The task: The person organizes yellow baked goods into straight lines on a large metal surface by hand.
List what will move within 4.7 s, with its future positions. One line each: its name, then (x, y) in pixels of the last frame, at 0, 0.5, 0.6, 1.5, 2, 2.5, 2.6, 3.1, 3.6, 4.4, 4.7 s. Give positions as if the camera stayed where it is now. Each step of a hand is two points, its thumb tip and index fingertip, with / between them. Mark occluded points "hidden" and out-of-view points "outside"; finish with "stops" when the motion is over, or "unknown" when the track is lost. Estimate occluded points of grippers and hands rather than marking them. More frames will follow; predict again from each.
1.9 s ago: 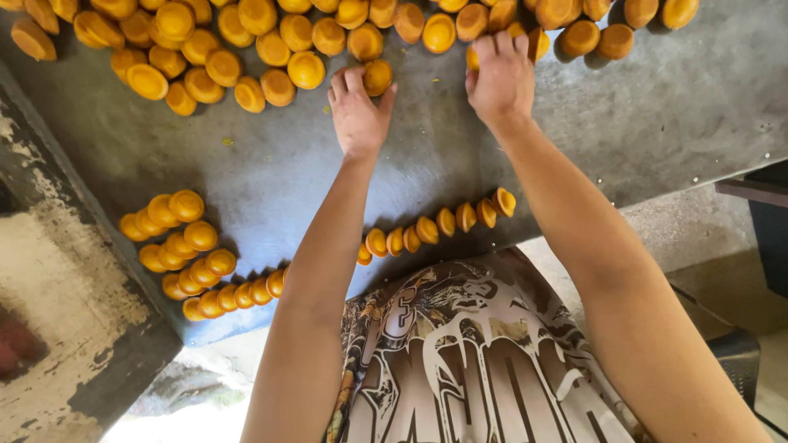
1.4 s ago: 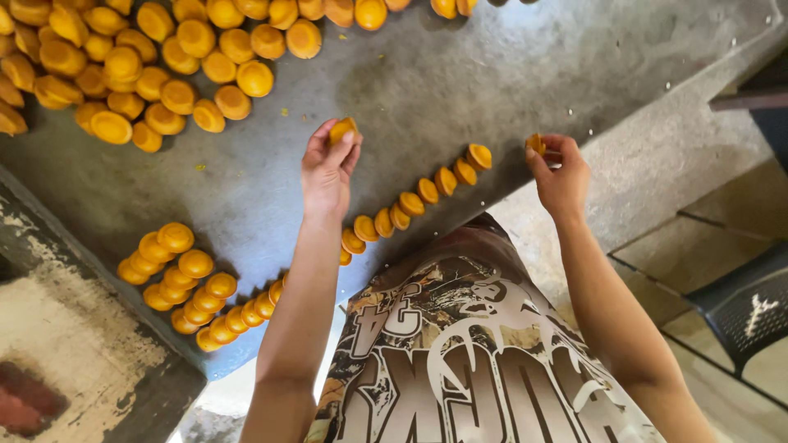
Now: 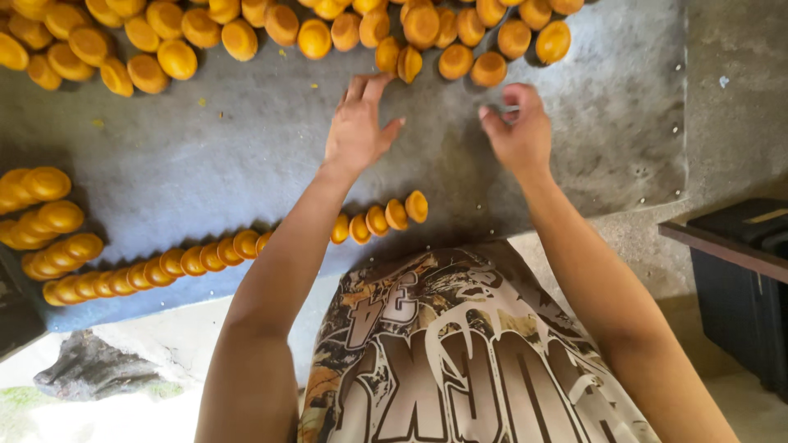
round yellow pastry: (409, 64) (402, 75) (388, 91) (413, 190) (418, 206) stops
round yellow pastry: (489, 69) (494, 66) (489, 85) (459, 184) (439, 205) stops
round yellow pastry: (388, 55) (385, 86) (371, 102) (375, 99) (377, 97) (373, 118) (398, 135) (506, 175) (479, 193) (482, 185) (482, 185)
round yellow pastry: hidden hidden hidden (310, 83) (310, 83) (319, 85) (320, 100) (456, 173) (458, 198) (462, 187) (462, 187)
round yellow pastry: (456, 62) (456, 62) (456, 62) (456, 62) (456, 62) (456, 62) (456, 62) (456, 62) (456, 62) (432, 60) (419, 82)
round yellow pastry: (515, 38) (515, 38) (515, 38) (515, 38) (515, 38) (515, 38) (515, 38) (515, 38) (515, 38) (503, 30) (494, 83)
left hand: (402, 126)/(388, 80) (399, 101)/(394, 55) (387, 117)/(376, 70) (415, 213)/(408, 180) (402, 213)/(397, 172) (335, 96)/(323, 73) (325, 95)/(315, 82) (464, 191)/(456, 148) (461, 221)/(458, 172) (427, 92)/(434, 63) (433, 99)/(425, 61)
right hand: (477, 114)/(500, 91) (489, 74)/(510, 71) (483, 97)/(505, 88) (452, 200)/(464, 177) (432, 217)/(443, 186) (372, 135)/(365, 105) (390, 150)/(395, 118) (500, 188)/(512, 161) (484, 206)/(493, 176) (490, 57)/(503, 16) (484, 99)/(489, 64)

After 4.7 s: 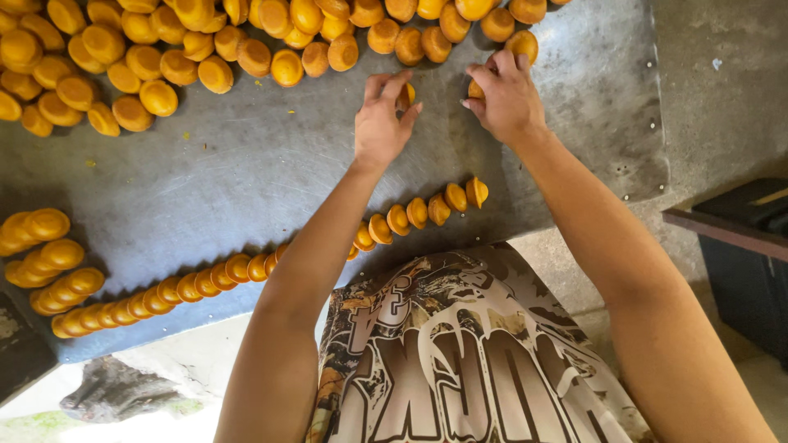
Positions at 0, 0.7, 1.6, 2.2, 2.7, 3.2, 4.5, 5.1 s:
round yellow pastry: (405, 95) (501, 186) (492, 183) stops
round yellow pastry: (477, 90) (564, 185) (522, 170) (521, 160) (521, 160) (548, 151) (538, 167) (538, 167)
round yellow pastry: (435, 44) (435, 44) (435, 44) (435, 44) (438, 75) (499, 132) (514, 173) (514, 173)
round yellow pastry: (522, 47) (522, 47) (522, 47) (522, 47) (578, 74) (603, 92) (618, 112) (603, 152)
round yellow pastry: hidden hidden hidden (410, 32) (410, 32) (410, 32) (497, 80) (576, 158)
left hand: (420, 109)/(409, 74) (516, 204)/(503, 176) (509, 200)/(498, 172) (464, 87)/(454, 50) (440, 93)/(438, 56) (511, 148)/(508, 113) (504, 103)/(509, 63) (587, 175)/(577, 151)
right hand: (468, 105)/(470, 72) (561, 184)/(580, 176) (529, 179)/(535, 169) (532, 99)/(547, 81) (560, 85)/(588, 59) (542, 168)/(554, 141) (598, 126)/(637, 94) (609, 163)/(616, 147)

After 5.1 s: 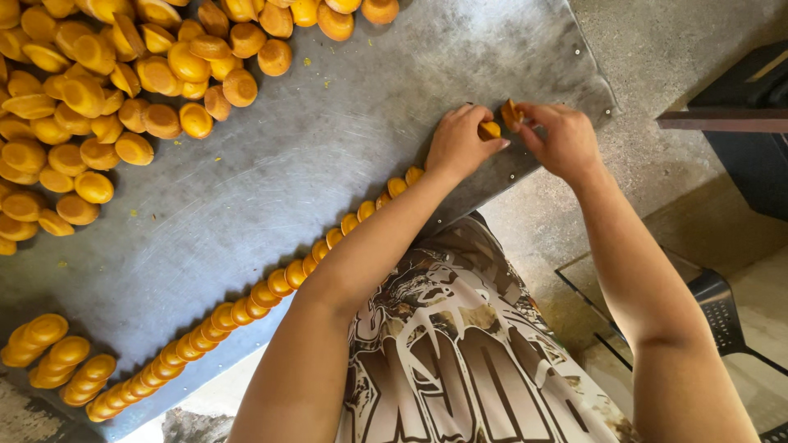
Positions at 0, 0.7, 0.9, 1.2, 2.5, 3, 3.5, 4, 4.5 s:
round yellow pastry: (510, 116) (494, 114) (494, 114) (494, 114) hidden hidden hidden hidden hidden
round yellow pastry: hidden outside outside outside (551, 76) (524, 96) hidden hidden hidden
round yellow pastry: hidden hidden hidden hidden hidden outside outside outside (18, 274)
round yellow pastry: hidden hidden hidden hidden hidden (19, 208) (19, 208) (105, 137) (152, 232)
left hand: (504, 143)/(488, 122) (385, 45)/outside (335, 2)/outside unknown
right hand: (520, 125)/(522, 106) (438, 36)/outside outside (456, 7)/outside (557, 80)/(574, 55) (426, 96)/(430, 78) (221, 212)/(212, 192) (196, 142)/(179, 109) (216, 220)/(189, 191)

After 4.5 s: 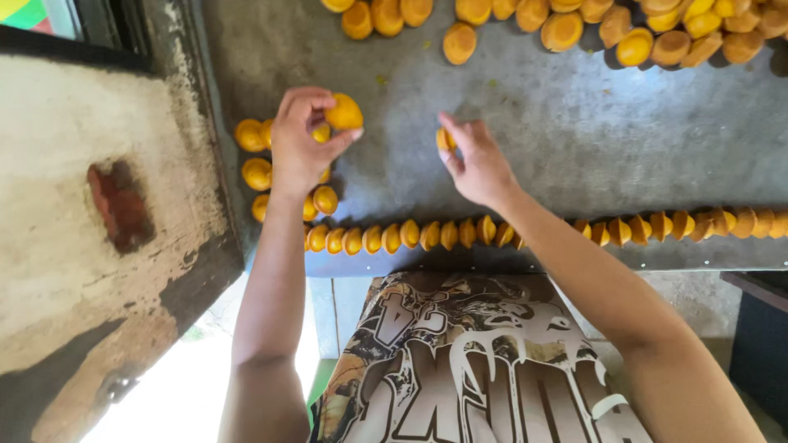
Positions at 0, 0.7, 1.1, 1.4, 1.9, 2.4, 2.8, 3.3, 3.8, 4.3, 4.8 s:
round yellow pastry: (342, 113) (330, 227) (331, 224) (342, 225) (342, 225) (342, 225) (342, 225) (342, 225) (342, 225) (342, 225) hidden
round yellow pastry: (445, 140) (362, 218) (353, 222) (363, 223) stops
round yellow pastry: (357, 20) (357, 20) (357, 20) (357, 20) (358, 28) (376, 180) (387, 217) stops
round yellow pastry: (459, 43) (459, 43) (459, 43) (459, 43) (455, 87) (436, 193) (407, 221) (401, 222) (399, 220) (404, 215) (404, 215)
left hand: (359, 130)/(332, 101) (343, 239)/(330, 218) (342, 243)/(330, 216) (351, 201)/(335, 168) (370, 42)/(349, 10) (371, 173)/(368, 160) (384, 214)/(380, 203) (379, 224)/(373, 211) (363, 234)/(369, 213) (372, 197)/(363, 159) outside
right hand: (443, 154)/(443, 115) (365, 228)/(358, 198) (348, 237)/(348, 204) (404, 149)/(405, 109) (454, 102)/(471, 70) (432, 193)/(442, 171) (400, 224)/(411, 198) (391, 229)/(406, 205) (390, 230)/(404, 206) (402, 201)/(424, 166) (393, 1)/outside

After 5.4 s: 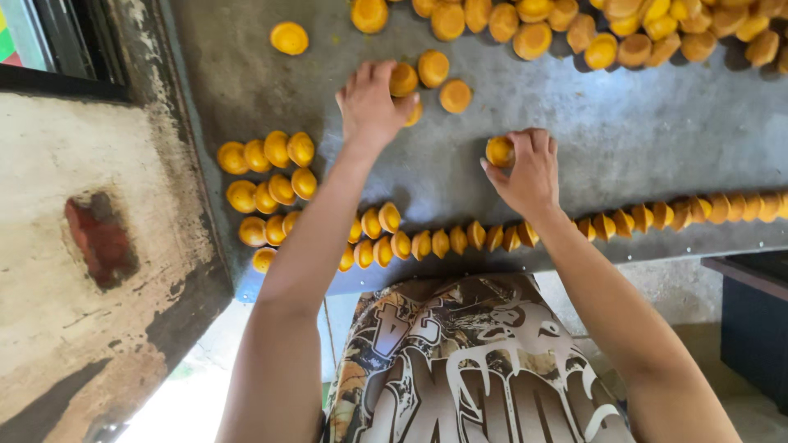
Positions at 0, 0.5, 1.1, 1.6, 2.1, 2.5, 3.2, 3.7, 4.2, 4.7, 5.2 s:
round yellow pastry: (401, 79) (373, 77) (414, 213) (423, 228) stops
round yellow pastry: (500, 151) (484, 178) (434, 210) (444, 224) stops
round yellow pastry: (411, 112) (411, 112) (411, 112) (383, 146) (327, 178) (313, 216) (324, 214) (336, 212) (346, 211) stops
round yellow pastry: hidden (410, 120) (410, 120) (406, 119) (408, 163) (363, 200) (349, 201) (359, 204) (368, 206) stops
round yellow pastry: (432, 68) (432, 68) (432, 68) (432, 68) (432, 68) (432, 68) (432, 68) (403, 121) (379, 164) (384, 199) (390, 201)
round yellow pastry: (456, 96) (456, 96) (456, 96) (456, 96) (456, 96) (456, 96) (456, 96) (462, 116) (419, 177) (404, 194) (409, 197)
left hand: (414, 100)/(395, 66) (386, 87)/(356, 52) (420, 236)/(413, 208) (389, 160)/(385, 120) (346, 183)/(327, 147) (327, 221)/(312, 197) (336, 229)/(325, 193) (458, 72)/(466, 63) (383, 183)/(381, 152) (383, 223)/(384, 184) (318, 62)/(288, 13)
right hand: (484, 162)/(505, 132) (481, 195)/(492, 161) (431, 229)/(431, 195) (414, 139)/(419, 103) (408, 173)/(417, 155) (364, 209)/(369, 184) (361, 202)/(377, 168) (455, 120)/(471, 101) (414, 188)/(422, 156) (397, 204)/(414, 178) (367, 40)/(384, 21)

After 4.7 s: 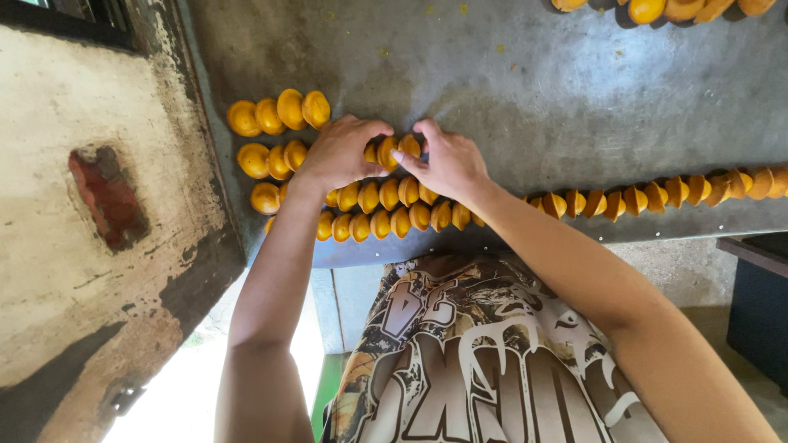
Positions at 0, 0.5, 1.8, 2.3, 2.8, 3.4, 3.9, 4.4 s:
round yellow pastry: hidden outside (431, 133) (438, 138) stops
round yellow pastry: hidden outside (457, 130) stops
round yellow pastry: hidden hidden hidden hidden (357, 54) (350, 108) (361, 108) hidden
round yellow pastry: hidden hidden hidden outside outside (383, 96) (384, 106) hidden
round yellow pastry: hidden hidden hidden hidden hidden outside outside (466, 21)
round yellow pastry: hidden hidden hidden hidden hidden hidden outside (444, 14)
left hand: (386, 172)/(388, 132) (325, 6)/outside (432, 157)/(437, 106) unknown
right hand: (400, 154)/(419, 129) outside (452, 144)/(478, 118) outside outside (379, 113)/(381, 83) (460, 21)/outside (460, 50)/(470, 11)

